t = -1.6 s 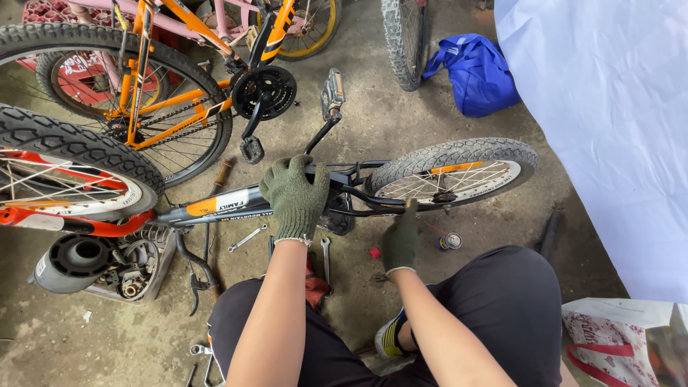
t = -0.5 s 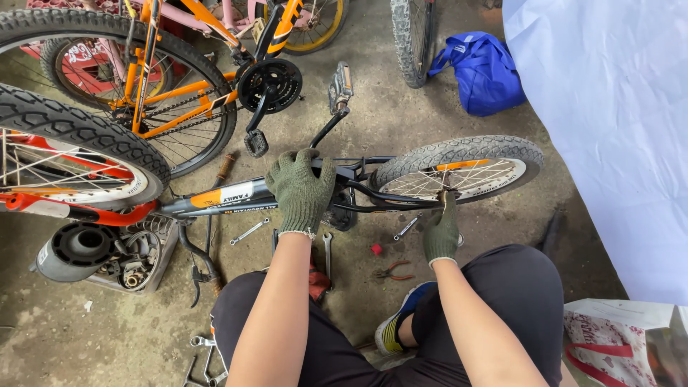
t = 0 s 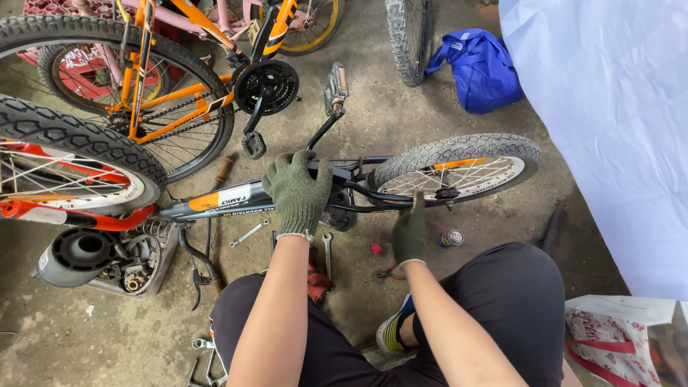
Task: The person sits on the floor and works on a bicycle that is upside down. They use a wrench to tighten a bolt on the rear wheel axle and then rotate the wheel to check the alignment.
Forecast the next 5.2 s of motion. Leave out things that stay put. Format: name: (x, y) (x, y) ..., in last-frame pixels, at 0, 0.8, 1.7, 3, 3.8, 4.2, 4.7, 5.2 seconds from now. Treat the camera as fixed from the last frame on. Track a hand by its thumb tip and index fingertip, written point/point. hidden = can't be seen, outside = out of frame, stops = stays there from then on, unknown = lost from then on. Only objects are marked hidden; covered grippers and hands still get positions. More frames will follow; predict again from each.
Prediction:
small cleaning brush: (418, 198) (392, 203) (413, 202) (436, 197) (360, 187) (437, 198) (431, 198) (413, 197)
right hand: (406, 216)/(420, 191) (385, 217)/(393, 187) (401, 213)/(415, 193) (422, 217)/(430, 205) (360, 204)/(360, 177) (440, 200)/(453, 184) (421, 209)/(424, 200) (343, 239)/(340, 221)

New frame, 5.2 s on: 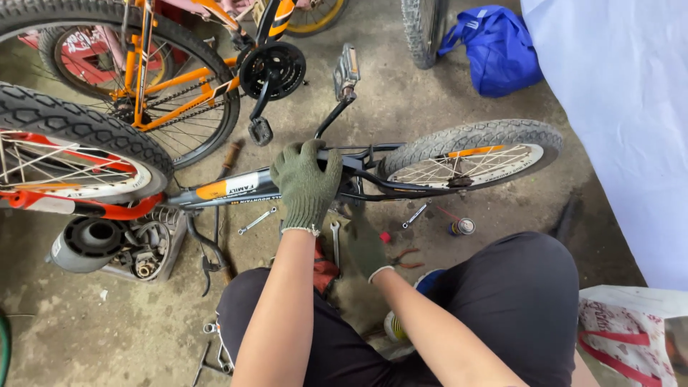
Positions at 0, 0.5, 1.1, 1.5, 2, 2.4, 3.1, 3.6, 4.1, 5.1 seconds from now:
small cleaning brush: (422, 188) (403, 187) (356, 175) (401, 191) (462, 192) (417, 186) (409, 186) (381, 158) (391, 163) (375, 176)
left hand: (335, 153)/(322, 144) (332, 152)/(320, 144) (333, 152)/(320, 145) (333, 153)/(321, 147) (339, 159)/(323, 147) (334, 167)/(318, 141) (315, 178)/(309, 141) (330, 159)/(323, 153) (331, 164)/(323, 161) (323, 167)/(317, 151)
right hand: (350, 230)/(346, 211) (396, 206)/(408, 180) (354, 191)/(355, 167) (399, 207)/(404, 180) (457, 208)/(468, 188) (406, 207)/(421, 180) (399, 210)/(410, 180) (385, 166)/(390, 143) (397, 181)/(393, 152) (387, 199)/(373, 165)

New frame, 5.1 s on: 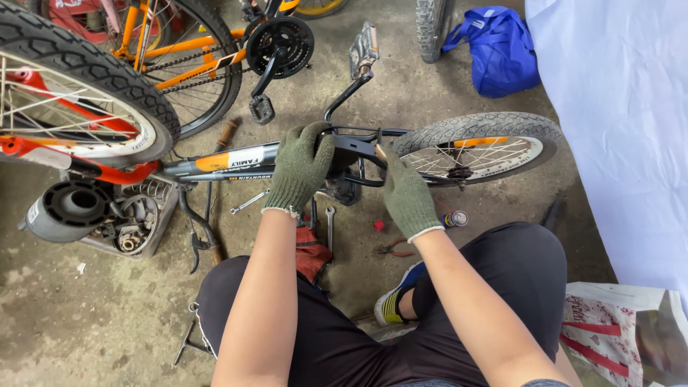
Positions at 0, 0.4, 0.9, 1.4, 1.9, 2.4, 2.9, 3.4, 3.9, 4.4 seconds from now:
small cleaning brush: (381, 154) (407, 156) (375, 155) (365, 152) (353, 157) (344, 152) (333, 159) (289, 181) (252, 153) (270, 153)
grey and orange FAMILY bicycle: (307, 157) (304, 157) (304, 159) (303, 158) (297, 161) (300, 165) (297, 159) (288, 162) stops
left hand: (332, 138)/(327, 123) (319, 169)/(295, 128) (305, 179)/(279, 138) (305, 188)/(280, 154) (301, 219)/(288, 202) (328, 209)/(320, 190) (326, 207)/(318, 190) (308, 196)/(306, 185) (258, 168)/(250, 157) (276, 175)/(264, 150)
right hand: (390, 177)/(380, 142) (415, 173)/(416, 145) (381, 176)/(373, 146) (371, 176)/(365, 144) (363, 177)/(352, 148) (351, 176)/(341, 142) (350, 179)/(337, 159) (316, 216)/(291, 182) (317, 200)/(314, 165) (326, 203)/(317, 165)

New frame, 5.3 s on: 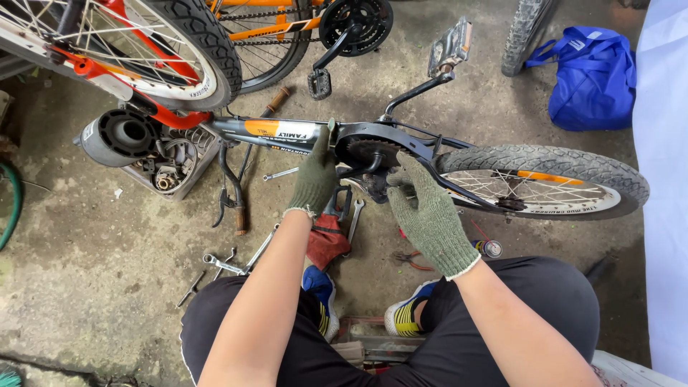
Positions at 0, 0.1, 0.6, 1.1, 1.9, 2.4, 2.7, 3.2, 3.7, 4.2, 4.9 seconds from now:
small cleaning brush: (331, 129) (329, 129) (328, 130) (324, 127) (327, 129) (313, 129) (300, 128) (296, 125) (276, 126) (277, 124) (305, 125)
grey and orange FAMILY bicycle: (356, 144) (356, 144) (356, 144) (357, 143) (355, 145) (334, 140) (332, 135) (327, 124) (338, 130) stops
left hand: (329, 154)/(326, 121) (327, 156)/(325, 123) (323, 154)/(322, 124) (326, 149)/(321, 122) (324, 150)/(324, 123) (313, 150)/(310, 126) (301, 147)/(295, 127) (299, 145)/(296, 132) (278, 139)/(280, 149) (279, 139)/(280, 147) (303, 142)/(302, 151)
right hand: (397, 185)/(399, 156) (393, 190)/(396, 155) (405, 164)/(421, 120) (389, 169)/(401, 123) (378, 163)/(381, 115) (355, 148)/(370, 114) (352, 139)/(369, 113) (363, 136)/(363, 101) (368, 126)/(377, 105) (366, 125)/(371, 99) (364, 123)/(372, 97)

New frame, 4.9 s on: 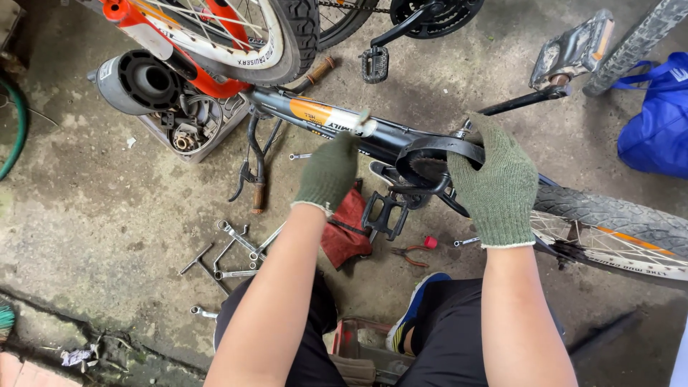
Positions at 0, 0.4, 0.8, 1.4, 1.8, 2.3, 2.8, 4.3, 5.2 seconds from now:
small cleaning brush: (360, 121) (325, 114) (323, 114) (321, 115) (361, 124) (366, 126) (372, 127) (365, 129) (337, 119)
left hand: (355, 143)/(350, 150) (326, 133)/(322, 144) (320, 137)/(319, 144) (320, 136)/(316, 143) (354, 145)/(350, 151) (360, 148)/(354, 155) (365, 151)/(359, 157) (364, 155)/(362, 160) (335, 140)/(328, 149)

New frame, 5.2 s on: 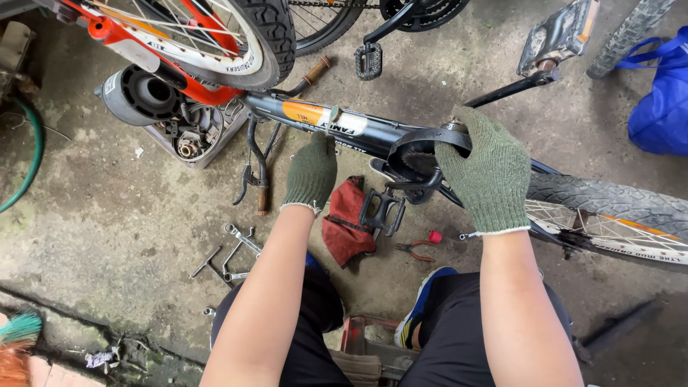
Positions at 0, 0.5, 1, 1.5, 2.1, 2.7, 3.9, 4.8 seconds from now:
small cleaning brush: (332, 118) (329, 118) (349, 122) (347, 122) (324, 116) (289, 134) (370, 158) hidden
grey and orange FAMILY bicycle: (409, 146) (409, 148) (408, 149) (407, 148) (405, 147) (400, 145) (399, 145) (393, 142)
left hand: (331, 140)/(326, 148) (329, 139)/(324, 147) (349, 146)/(346, 151) (348, 143)/(346, 152) (326, 136)/(323, 142) (292, 152)/(294, 151) (363, 174)/(363, 165) (392, 171)/(389, 170)
right hand: (442, 140)/(456, 111) (439, 139)/(452, 112) (441, 138)/(452, 113) (438, 140)/(450, 111) (435, 138)/(447, 102) (431, 138)/(441, 109) (430, 142)/(445, 107) (434, 125)/(434, 105)

